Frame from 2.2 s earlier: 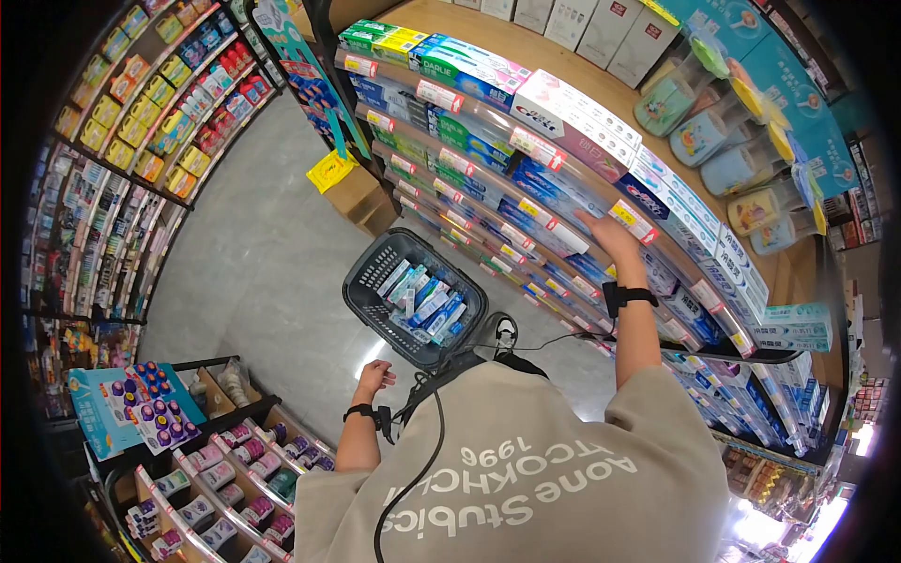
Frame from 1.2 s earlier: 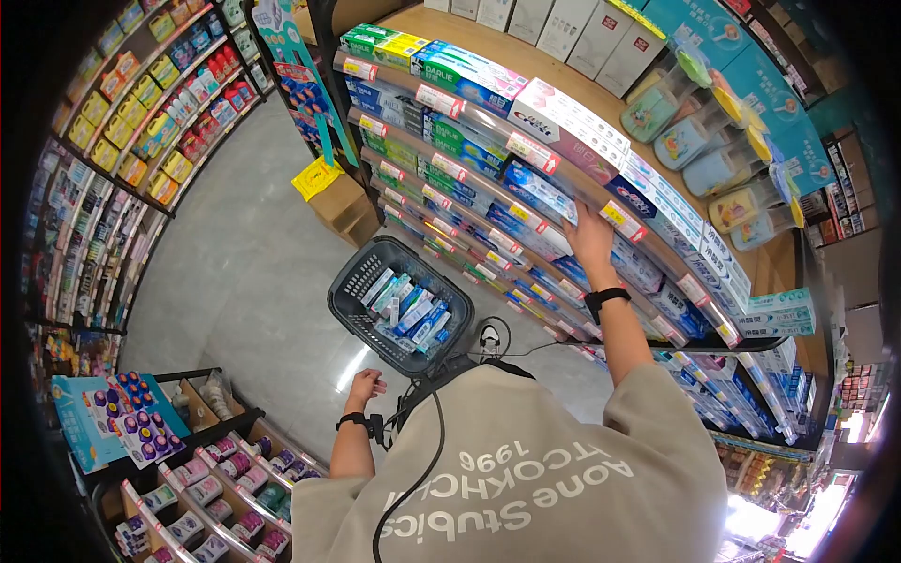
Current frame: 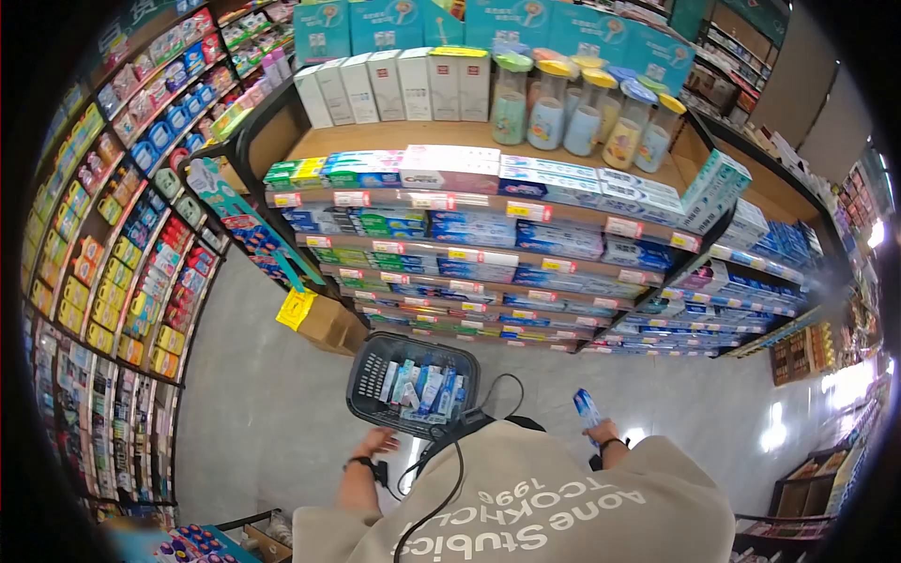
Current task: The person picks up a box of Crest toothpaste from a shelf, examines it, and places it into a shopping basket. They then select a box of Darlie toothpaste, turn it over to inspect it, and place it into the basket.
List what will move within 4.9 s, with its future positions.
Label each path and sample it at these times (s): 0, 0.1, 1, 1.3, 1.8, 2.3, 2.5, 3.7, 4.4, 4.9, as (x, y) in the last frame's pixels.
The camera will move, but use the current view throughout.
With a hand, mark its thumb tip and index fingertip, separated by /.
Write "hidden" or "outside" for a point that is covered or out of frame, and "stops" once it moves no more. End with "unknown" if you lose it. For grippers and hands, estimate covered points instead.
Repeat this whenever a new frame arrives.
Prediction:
blue and white Crest toothpaste box: (587, 410) (581, 395) (492, 436) (491, 444) (524, 456) (570, 429) (574, 427) (576, 444) (587, 429) (560, 459)
left hand: (388, 429)/(393, 431) (379, 407)/(382, 410) (479, 439)/(470, 410) (477, 444)/(465, 423) (488, 462)/(468, 453) (448, 483)/(452, 442) (449, 481)/(456, 455) (476, 452)/(485, 423) (455, 453)/(468, 422) (471, 457)/(488, 433)
right hand: (582, 432)/(597, 428) (577, 420)/(591, 416) (517, 462)/(509, 437) (521, 469)/(515, 444) (564, 450)/(558, 432) (607, 420)/(599, 414) (613, 413)/(605, 410) (623, 421)/(619, 416) (627, 412)/(621, 405) (608, 431)/(604, 422)

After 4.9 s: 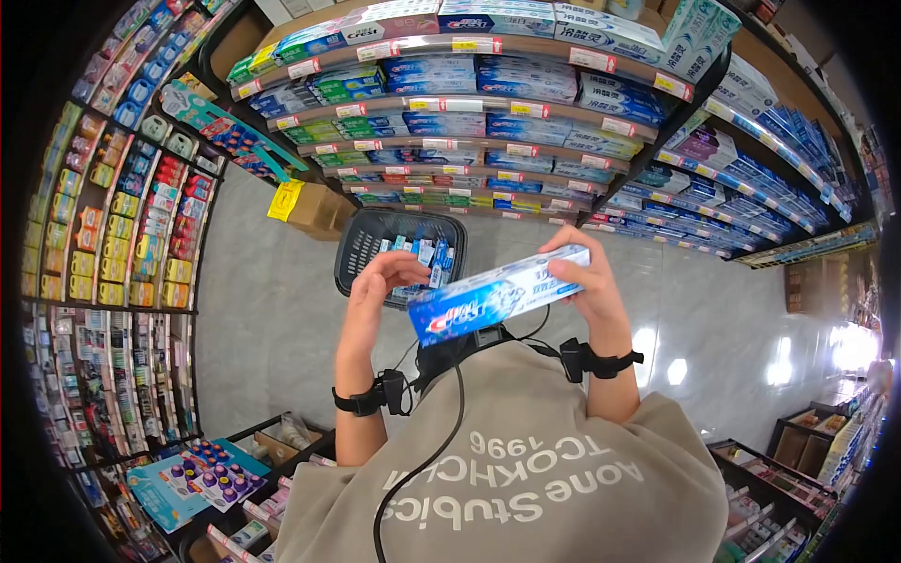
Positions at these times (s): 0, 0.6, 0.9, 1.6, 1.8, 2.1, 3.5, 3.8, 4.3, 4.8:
blue and white Crest toothpaste box: (498, 294) (538, 271) (527, 289) (523, 283) (512, 294) (547, 275) (507, 284) (500, 285) (494, 282) (490, 275)
left hand: (372, 274)/(411, 258) (384, 291)/(407, 268) (407, 322)/(410, 295) (428, 346)/(430, 300) (433, 356)/(436, 305) (438, 358)/(438, 309) (466, 321)/(449, 265) unknown
right hand: (559, 260)/(557, 251) (587, 248)/(582, 242) (585, 261)/(580, 247) (585, 260)/(579, 246) (576, 268)/(571, 253) (610, 259)/(602, 244) (568, 316)/(576, 239) (558, 326)/(562, 263) (546, 320)/(553, 262) (536, 310)/(566, 222)

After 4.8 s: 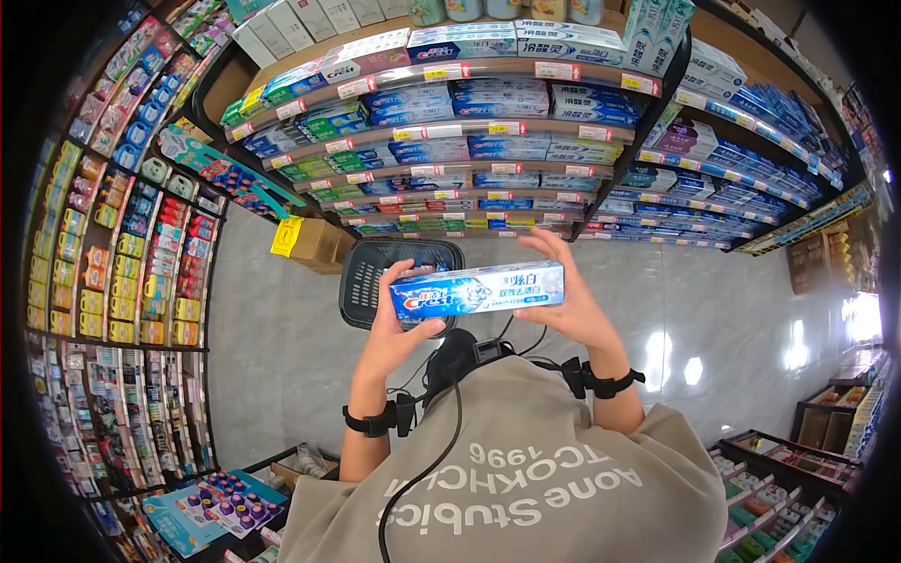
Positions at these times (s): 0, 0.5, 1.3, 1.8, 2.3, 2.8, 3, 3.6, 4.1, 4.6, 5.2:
blue and white Crest toothpaste box: (477, 290) (471, 292) (454, 301) (477, 292) (356, 265) (348, 332) (366, 348) (387, 290) stops
blue and white Crest toothpaste box: (408, 94) (408, 94) (408, 94) (408, 94) (408, 94) (408, 94) (408, 94) (408, 94) (408, 94) (408, 94) (419, 109)
left hand: (444, 324)/(408, 260) (440, 323)/(376, 242) (340, 275)/(363, 238) (447, 316)/(412, 246) (346, 281)/(317, 266) (342, 330)/(333, 330) (356, 337)/(347, 339) (356, 321)/(352, 325) (348, 308)/(350, 315) (378, 157)/(376, 137) (432, 98)/(423, 90)
right hand: (516, 316)/(537, 229) (510, 310)/(549, 217) (487, 316)/(505, 251) (524, 265)/(523, 251) (530, 246)/(517, 243) (566, 297)/(561, 295) (565, 338)/(563, 340) (507, 308)/(510, 311) (504, 321)/(507, 324) (523, 310)/(524, 312) (561, 313)/(558, 314)

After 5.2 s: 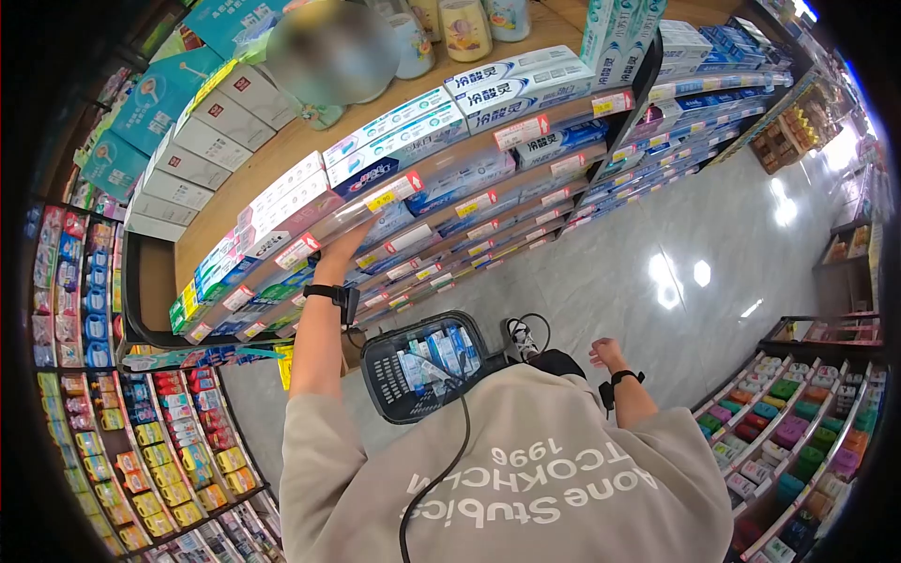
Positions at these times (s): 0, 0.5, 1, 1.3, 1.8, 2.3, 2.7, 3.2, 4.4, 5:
blue and white Crest toothpaste box: (372, 227) (375, 247) (406, 381) (408, 423) (418, 431) (405, 445) (398, 454) (404, 452) (429, 455) (426, 456)
left hand: (383, 215)/(364, 202) (387, 255)/(370, 240) (418, 382)/(407, 374) (422, 422)/(413, 406) (406, 469)/(387, 444) (384, 475)/(361, 448) (380, 487)/(343, 451) (391, 484)/(354, 450) (416, 486)/(380, 457) (415, 488)/(379, 460)
right hand: (593, 345)/(589, 345) (565, 315)/(561, 315) (466, 338)/(446, 320) (423, 408)/(395, 395) (448, 424)/(428, 401) (435, 452)/(416, 418) (432, 461)/(412, 417) (433, 464)/(411, 421) (459, 464)/(445, 420) (457, 464)/(441, 421)

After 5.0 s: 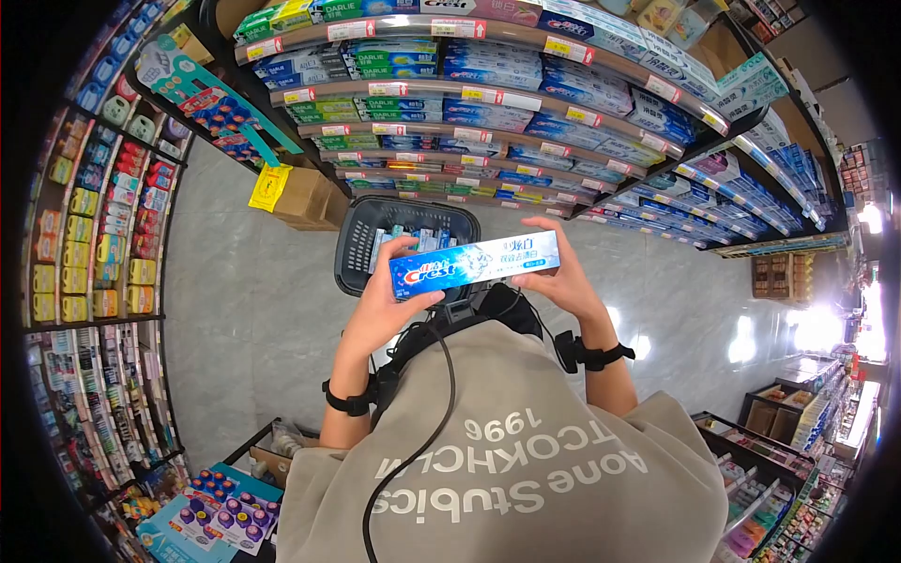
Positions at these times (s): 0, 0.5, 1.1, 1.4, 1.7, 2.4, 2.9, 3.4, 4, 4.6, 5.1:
blue and white Crest toothpaste box: (474, 263) (475, 257) (467, 252) (469, 251) (469, 249) (463, 248) (473, 249) (474, 247) (466, 249) (457, 253) (470, 253)
left hand: (439, 298)/(415, 241) (437, 291)/(414, 236) (429, 286)/(407, 234) (429, 284)/(408, 234) (430, 283)/(408, 232) (426, 284)/(402, 233) (432, 285)/(412, 233) (435, 282)/(406, 213) (410, 293)/(401, 217) (407, 312)/(363, 206) (433, 303)/(388, 207)
right hand: (513, 282)/(525, 224) (512, 277)/(529, 217) (503, 274)/(520, 208) (503, 273)/(521, 205) (504, 274)/(522, 206) (503, 269)/(518, 206) (521, 258)/(530, 207) (518, 266)/(529, 211) (508, 269)/(520, 209) (512, 270)/(531, 181) (522, 269)/(522, 227)

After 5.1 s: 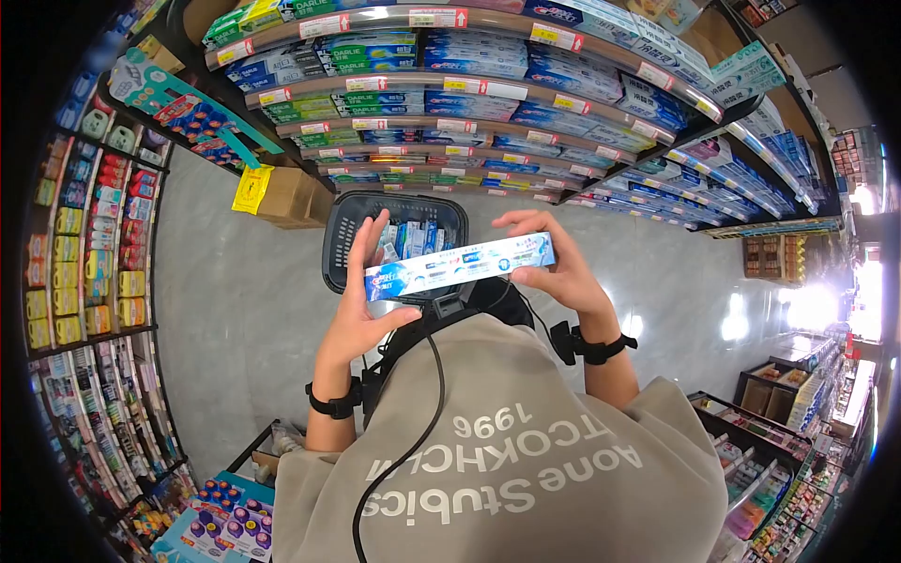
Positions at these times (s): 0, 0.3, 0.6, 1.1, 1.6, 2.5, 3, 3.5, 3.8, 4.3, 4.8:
blue and white Crest toothpaste box: (459, 265) (457, 270) (451, 273) (443, 287) (429, 249) (352, 296) (377, 245) stops
left hand: (423, 318)/(370, 218) (418, 306)/(386, 238) (391, 284)/(373, 265) (362, 300)/(356, 295) (359, 290)/(354, 266) (345, 299)/(346, 308) (350, 286)/(340, 289) (360, 301)/(359, 305) (346, 238)/(343, 233) (397, 64)/(392, 30) (405, 67)/(385, 48)
right hand: (514, 278)/(513, 233) (507, 287)/(511, 247) (498, 300)/(503, 222) (477, 324)/(472, 248) (485, 253)/(488, 207) (547, 326)/(545, 328) (523, 287)/(522, 287) (529, 302)/(526, 302) (530, 292)/(528, 293) (553, 288)/(550, 289) (563, 273)/(560, 276)

